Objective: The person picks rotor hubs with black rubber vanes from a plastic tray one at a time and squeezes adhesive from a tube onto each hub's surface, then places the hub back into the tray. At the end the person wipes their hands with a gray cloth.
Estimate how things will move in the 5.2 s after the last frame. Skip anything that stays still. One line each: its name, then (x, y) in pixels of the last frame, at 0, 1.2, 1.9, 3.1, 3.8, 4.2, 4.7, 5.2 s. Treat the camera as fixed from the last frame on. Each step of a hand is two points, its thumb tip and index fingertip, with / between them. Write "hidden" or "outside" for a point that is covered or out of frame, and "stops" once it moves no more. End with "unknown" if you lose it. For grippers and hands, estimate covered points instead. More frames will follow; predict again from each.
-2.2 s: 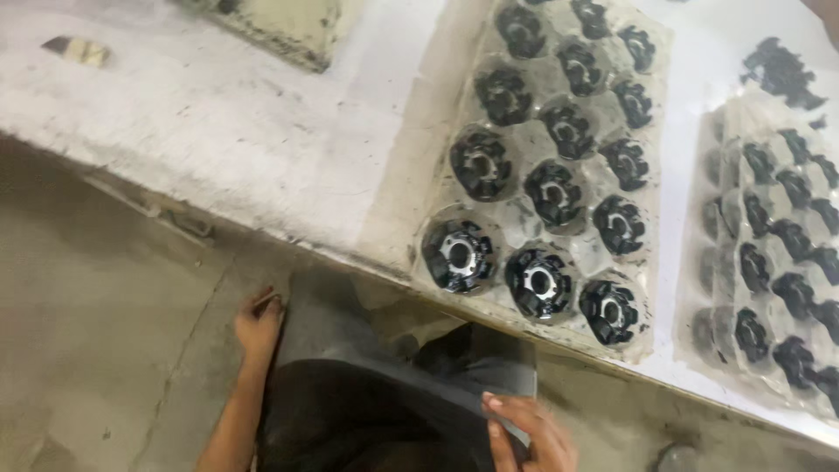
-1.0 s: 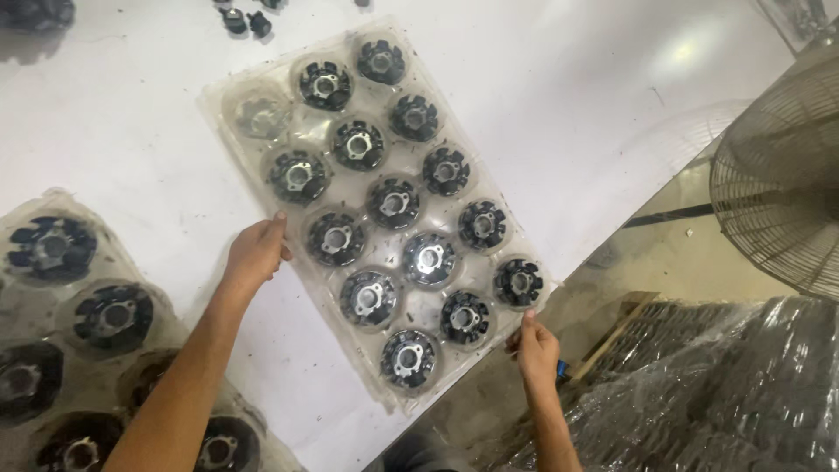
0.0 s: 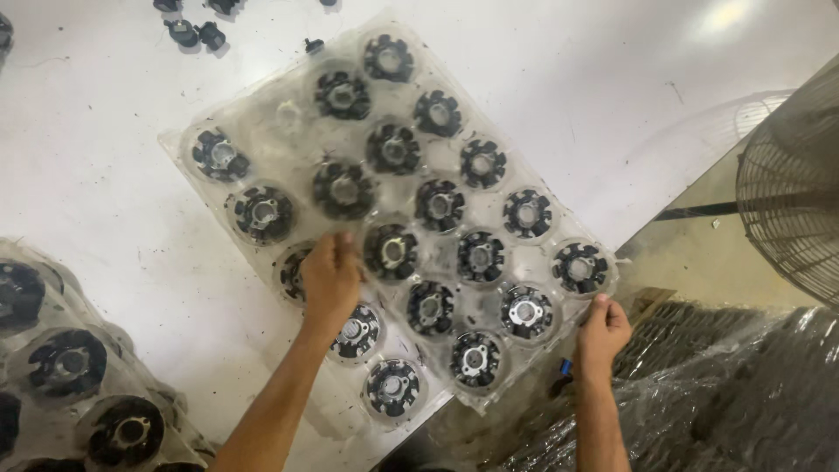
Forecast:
clear plastic tray of hubs with one empty pocket: (435, 207) (529, 130) stops
clear plastic tray full of hubs: (72, 400) (72, 400) (89, 460) (248, 285) (372, 227) (368, 228) (391, 222) (367, 200)
left hand: (347, 235)/(356, 245) (381, 377)/(366, 375) outside outside (494, 383)/(503, 383) (333, 390)/(304, 371) (380, 370)/(339, 347) (242, 432)/(216, 414)
right hand: (603, 296)/(590, 310) (575, 286)/(576, 287) (45, 270)/(15, 252) (261, 20)/(288, 20) (289, 90)/(275, 64) (473, 269)/(472, 258) (544, 331)/(524, 345) (512, 304)/(504, 326)

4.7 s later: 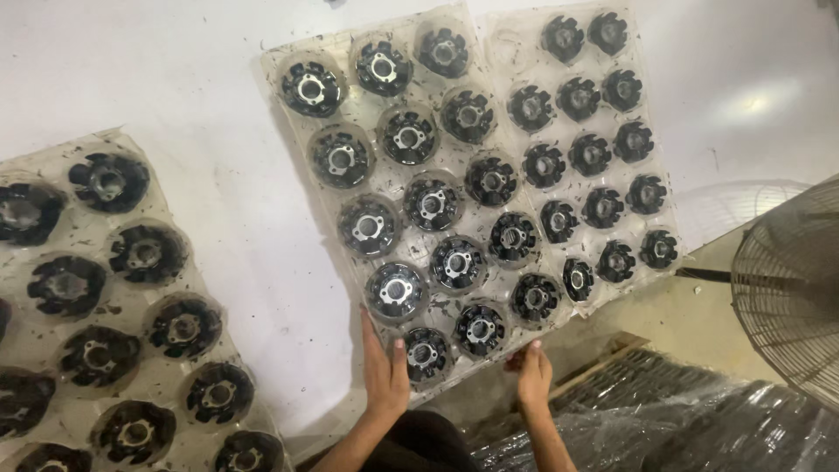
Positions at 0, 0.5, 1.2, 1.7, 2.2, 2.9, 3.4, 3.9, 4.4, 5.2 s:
clear plastic tray full of hubs: (431, 206) (436, 178) stops
left hand: (398, 338)/(360, 308) (252, 364)/(231, 341) outside outside unknown
right hand: (540, 343)/(516, 351) (527, 309)/(514, 327) (71, 470)/(96, 467) outside outside outside outside outside outside outside

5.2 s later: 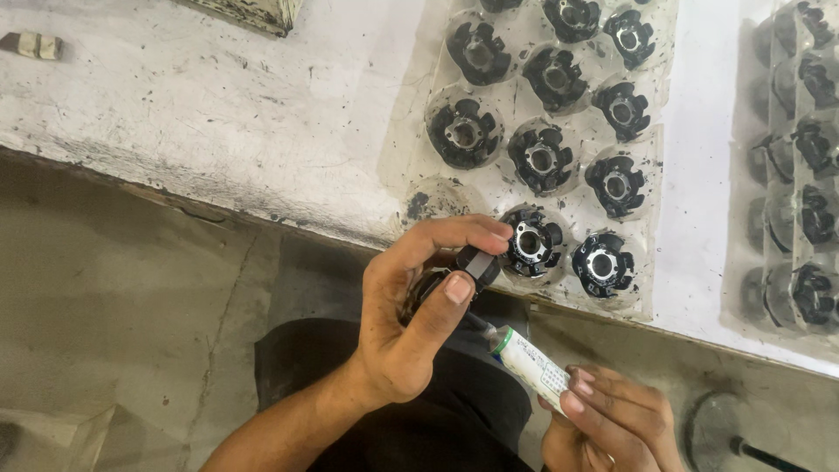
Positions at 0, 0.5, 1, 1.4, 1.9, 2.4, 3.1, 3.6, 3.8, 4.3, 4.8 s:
blue and white adhesive tube: (531, 367) (529, 364) (533, 358) (556, 357) (555, 360) (549, 353) (651, 362) (643, 360) (638, 339) (588, 351) (567, 382)
black vaned rotor hub: (448, 282) (446, 278) (448, 275) (440, 277) (447, 285) (446, 280) (462, 217) (440, 218) stops
black vaned rotor hub: (464, 134) (464, 134) (464, 134) (464, 134) (464, 134) (464, 134) (464, 134) (464, 134) (474, 136) (460, 211) (491, 297)
left hand: (459, 280)/(488, 255) (458, 277)/(483, 252) (456, 272)/(480, 250) (391, 260)/(434, 218) (397, 262)/(442, 231) (391, 250)/(444, 233) (463, 189)/(469, 186) (493, 159)/(456, 127) (497, 164)/(465, 143) (426, 252)/(448, 164) (476, 296)/(506, 258)
right hand: (561, 377)/(574, 396) (554, 368)/(569, 393) (561, 368)/(571, 392) (562, 379)/(592, 396) (560, 380)/(584, 400) (565, 373)/(578, 395) (632, 388)/(652, 385) (627, 376)/(633, 359) (614, 356)/(613, 331) (560, 366)/(589, 362) (545, 395)/(581, 415)

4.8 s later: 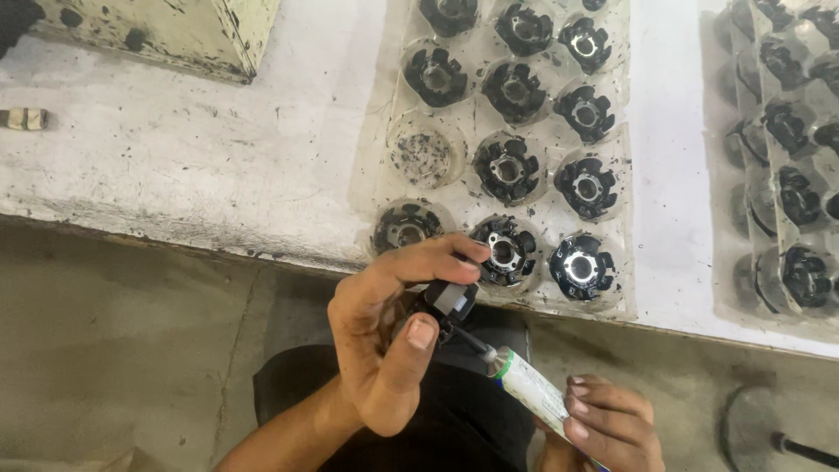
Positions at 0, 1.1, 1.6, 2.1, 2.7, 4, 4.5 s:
blue and white adhesive tube: (531, 389) (522, 384) (546, 375) (532, 376) (528, 376) (647, 325) (585, 343)
black vaned rotor hub: (435, 312) (433, 294) (422, 282) (431, 292) (432, 290) (428, 150) (428, 150)
black vaned rotor hub: (507, 170) (507, 170) (507, 170) (507, 170) (507, 170) (522, 176) (498, 256)
left hand: (421, 313)/(453, 273) (431, 293)/(461, 270) (367, 260)/(418, 228) (378, 265)/(425, 239) (382, 253)/(435, 241) (534, 208)/(509, 173) (471, 305)/(472, 210)
right hand: (534, 404)/(569, 421) (544, 396)/(562, 417) (551, 386)/(585, 406) (541, 390)/(573, 406) (540, 392)/(566, 402) (661, 346)/(675, 330) (588, 363)/(617, 352)

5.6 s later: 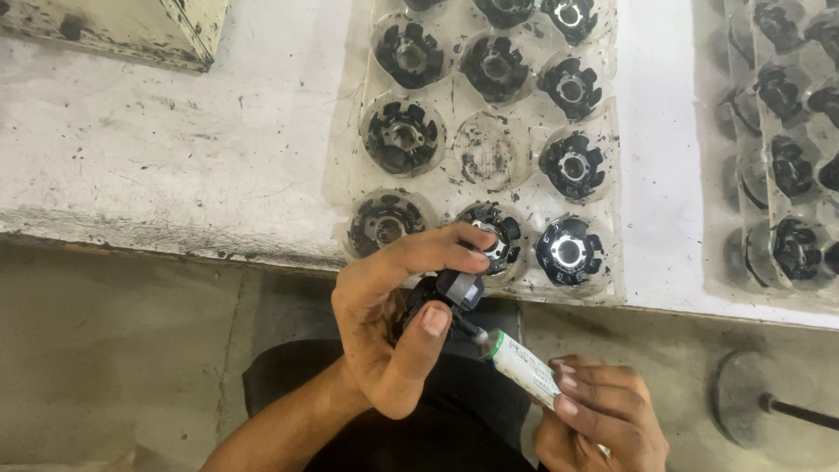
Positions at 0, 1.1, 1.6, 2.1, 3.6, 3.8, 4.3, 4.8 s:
blue and white adhesive tube: (522, 370) (526, 364) (534, 365) (530, 359) (587, 349) (588, 349) (648, 339) (548, 373)
black vaned rotor hub: (439, 299) (419, 291) (415, 286) (417, 285) (492, 147) stops
black vaned rotor hub: (489, 237) (489, 237) (489, 237) (489, 237) (489, 237) (489, 237) (498, 280) (397, 270)
left hand: (438, 304)/(461, 266) (375, 267)/(422, 231) (355, 263)/(406, 227) (363, 256)/(411, 234) (493, 198)/(495, 183) (463, 249)/(466, 234) (515, 331)/(496, 282) (355, 323)/(407, 196)
right hand: (544, 380)/(567, 404) (543, 378)/(565, 393) (548, 377)/(578, 391) (540, 386)/(568, 385) (590, 358)/(617, 370) (590, 359)/(617, 369) (661, 368)/(671, 350) (551, 390)/(586, 385)

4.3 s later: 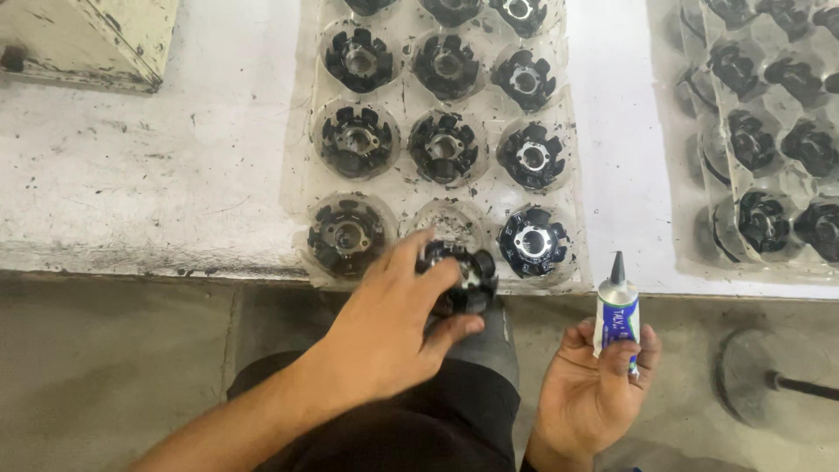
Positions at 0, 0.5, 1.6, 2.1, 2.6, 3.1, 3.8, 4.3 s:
blue and white adhesive tube: (617, 324) (517, 366) (484, 381) (486, 380) (503, 372) (496, 366) (491, 367) (605, 367)
black vaned rotor hub: (456, 277) (332, 273) (360, 311) (357, 303) (356, 299) (371, 300) (373, 297) (437, 227)
left hand: (475, 327)/(455, 279) (282, 329)/(346, 199) (366, 319)/(395, 278) (363, 313)/(392, 274) (301, 285)/(354, 242) (324, 278)/(372, 250) (325, 272)/(382, 251) (440, 195)/(447, 192)
right hand: (631, 352)/(641, 333) (521, 383)/(555, 375) (506, 388)/(525, 409) (514, 386)/(524, 407) (514, 383)/(542, 399) (518, 377)/(534, 393) (510, 375)/(530, 389) (607, 379)/(652, 397)

